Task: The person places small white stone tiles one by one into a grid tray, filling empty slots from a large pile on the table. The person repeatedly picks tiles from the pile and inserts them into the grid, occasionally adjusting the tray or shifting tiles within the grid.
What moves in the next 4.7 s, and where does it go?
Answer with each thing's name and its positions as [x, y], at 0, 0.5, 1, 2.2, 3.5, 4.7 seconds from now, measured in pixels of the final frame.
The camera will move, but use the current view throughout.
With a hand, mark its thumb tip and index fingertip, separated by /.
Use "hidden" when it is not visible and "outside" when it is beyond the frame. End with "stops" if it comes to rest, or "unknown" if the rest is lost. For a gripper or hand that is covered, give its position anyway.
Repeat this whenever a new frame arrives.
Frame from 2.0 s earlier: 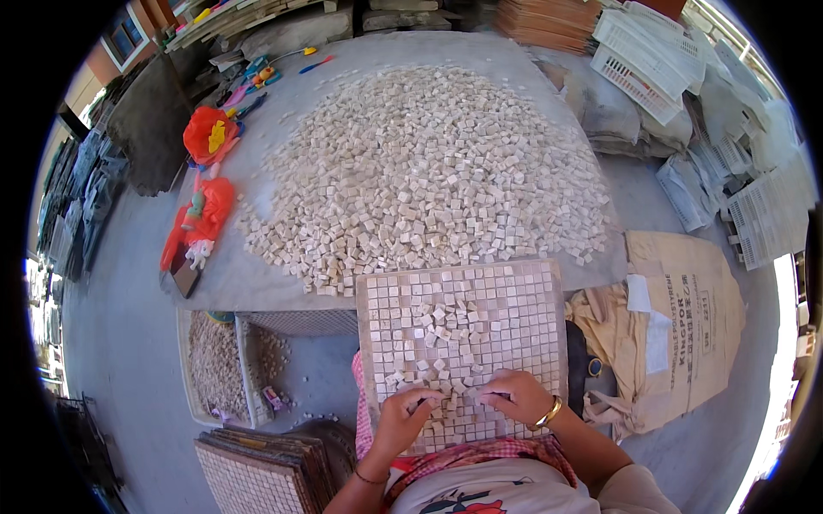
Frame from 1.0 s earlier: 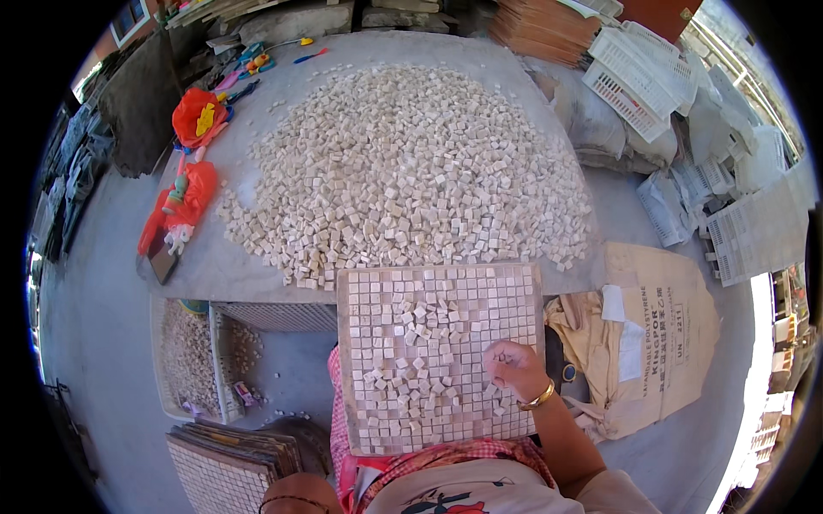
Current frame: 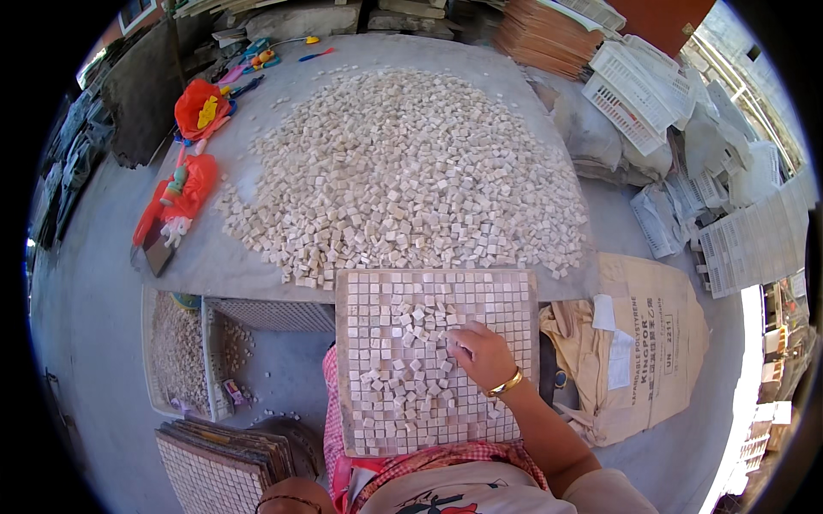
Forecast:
few small white stone tiles: [458, 347] [482, 335] [498, 356] hidden hidden [478, 341]
right hand: [452, 351]/[451, 337] [483, 336]/[478, 332] [498, 355]/[487, 353] [430, 312]/[441, 305] [488, 330]/[489, 328] [469, 343]/[467, 336]

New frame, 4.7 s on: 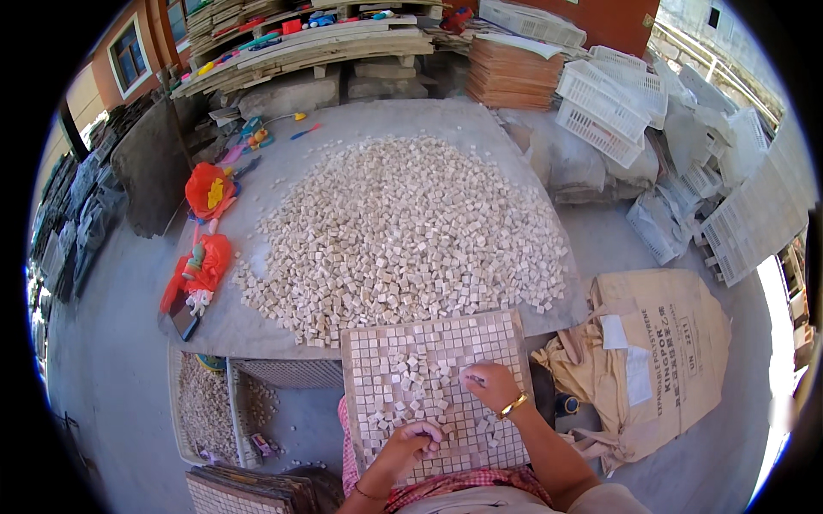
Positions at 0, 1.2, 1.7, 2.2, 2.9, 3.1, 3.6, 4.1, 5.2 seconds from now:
few small white stone tiles: [473, 379] [479, 389] [469, 371] [463, 376] [456, 382] [455, 383] [495, 402] [504, 406] hidden
left hand: [432, 439]/[441, 437] [433, 437]/[441, 432] [428, 407]/[428, 397] [430, 421]/[430, 416] [436, 416]/[437, 408] [430, 413]/[432, 405] [429, 404]/[431, 395] [435, 401]/[431, 393] [421, 432]/[428, 442]
right hand: [465, 382]/[463, 376] [480, 390]/[475, 389] [465, 377]/[462, 370] [462, 383]/[460, 375] [446, 384]/[453, 378] [454, 384]/[457, 383] [499, 394]/[490, 400] [509, 389]/[496, 400] [426, 382]/[420, 370]

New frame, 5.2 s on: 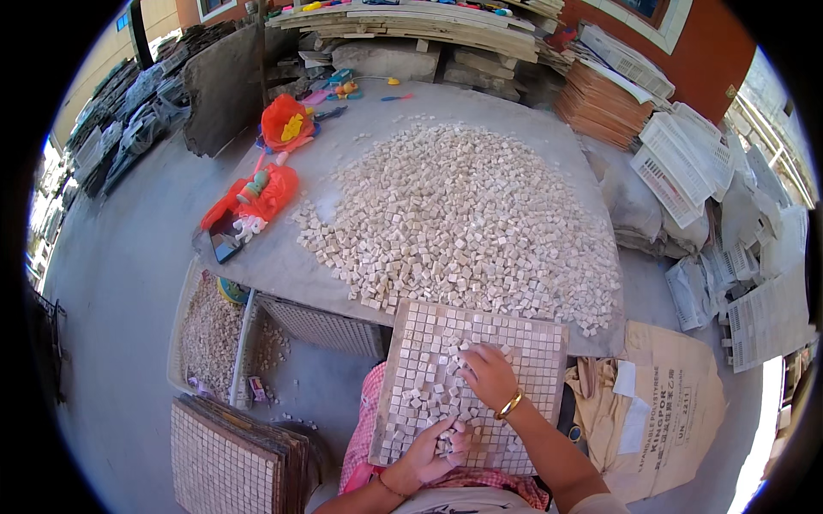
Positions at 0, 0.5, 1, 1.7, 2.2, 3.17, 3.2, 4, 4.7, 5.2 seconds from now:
handful of small white stone tiles: [449, 441] [448, 449] [440, 434] [434, 434] [434, 436] [417, 417] [404, 410] hidden hidden hidden
left hand: [450, 420]/[455, 431] [450, 426]/[464, 431] [438, 413]/[459, 409] [431, 413]/[442, 414] [430, 413]/[444, 413] [407, 397]/[421, 391] [391, 391]/[403, 385] [416, 368]/[415, 360] [434, 356]/[437, 357] [433, 367]/[435, 359]
right hand: [466, 371]/[464, 359] [464, 367]/[460, 358] [471, 366]/[471, 359] [466, 377]/[468, 369] [469, 379]/[466, 373] [454, 408]/[452, 395] [456, 407]/[455, 395] [471, 427]/[473, 417] [476, 377]/[479, 370] [465, 357]/[469, 347]

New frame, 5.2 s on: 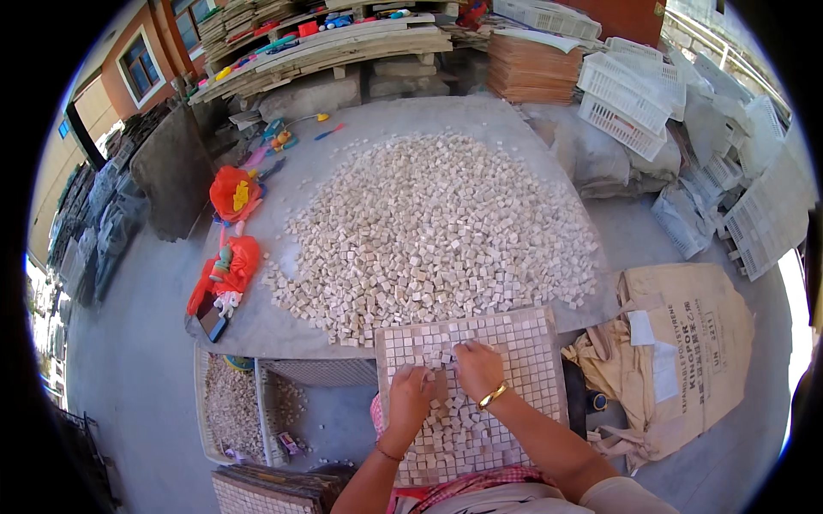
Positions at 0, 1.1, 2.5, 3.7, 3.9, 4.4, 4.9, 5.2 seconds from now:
left hand: [428, 383]/[427, 375] [424, 361]/[431, 349] [403, 341]/[407, 340] [460, 337]/[457, 332] [465, 338]/[461, 336] [459, 336]/[455, 334] [466, 327]/[463, 319] [465, 328]/[466, 318]
right hand: [457, 364]/[459, 354] [496, 421]/[483, 425] [520, 416]/[511, 418] [538, 413]/[528, 415] [536, 413]/[527, 415] [539, 414]/[530, 415] [551, 413]/[542, 414] [552, 413]/[543, 414]

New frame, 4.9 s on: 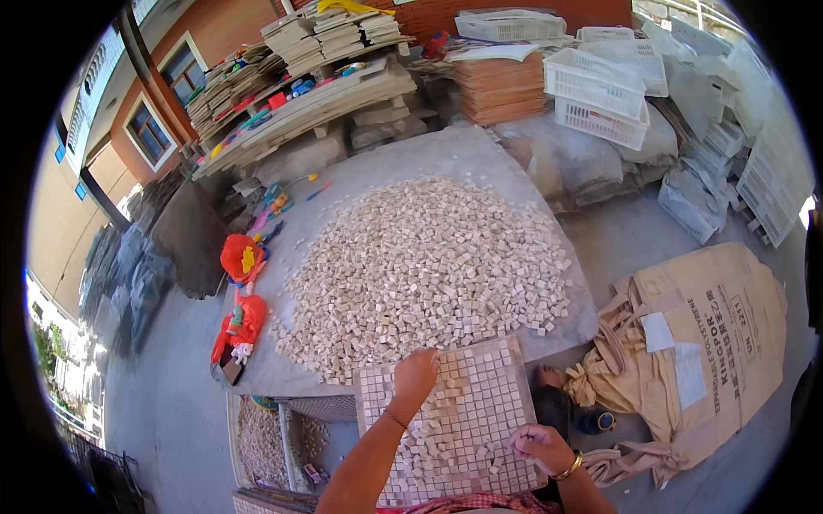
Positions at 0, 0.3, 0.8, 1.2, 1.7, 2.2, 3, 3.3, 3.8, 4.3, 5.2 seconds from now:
handful of small white stone tiles: hidden hidden [423, 375] [469, 452] [434, 475] stops
left hand: [438, 362]/[435, 355] [437, 364]/[438, 354] [423, 371]/[428, 371] [461, 429]/[475, 432] [434, 454]/[439, 465] [440, 452]/[446, 461] [435, 451]/[442, 459] [434, 450]/[442, 458] [437, 462]/[443, 463] stops
right hand: [517, 443]/[511, 444] [519, 443]/[512, 444] [521, 435]/[514, 438] [465, 428]/[460, 420] [478, 355]/[472, 346] [478, 352]/[477, 346] [483, 344]/[488, 345] [481, 346]/[486, 345] [474, 351]/[472, 352] [482, 360]/[476, 355] [479, 359]/[482, 355]

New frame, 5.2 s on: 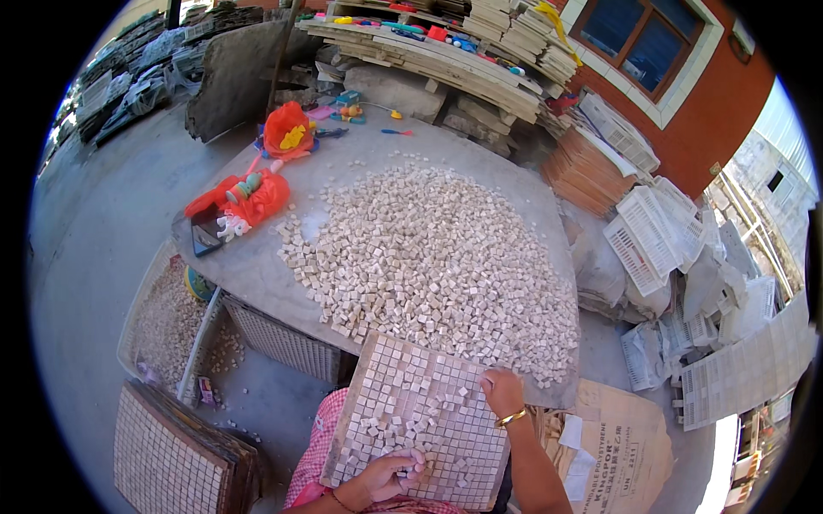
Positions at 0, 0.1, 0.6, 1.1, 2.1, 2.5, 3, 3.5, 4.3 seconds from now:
handful of small white stone tiles: [406, 472] [406, 472] [399, 472] [396, 473] [399, 475] [394, 475] [400, 464] [391, 466] [391, 459]
left hand: [414, 460]/[418, 463] [415, 461]/[420, 463] [408, 460]/[415, 464] [406, 460]/[412, 462] [407, 462]/[413, 463] [403, 460]/[411, 463] [400, 443]/[414, 447] [394, 447]/[402, 457] [391, 443]/[408, 437]
right hand: [482, 380]/[484, 379] [483, 376]/[485, 374] [453, 385]/[456, 375] [456, 369]/[458, 364] [457, 364]/[462, 359] [453, 364]/[457, 359] [428, 400]/[426, 393] [421, 375]/[417, 369] [421, 424]/[412, 418]

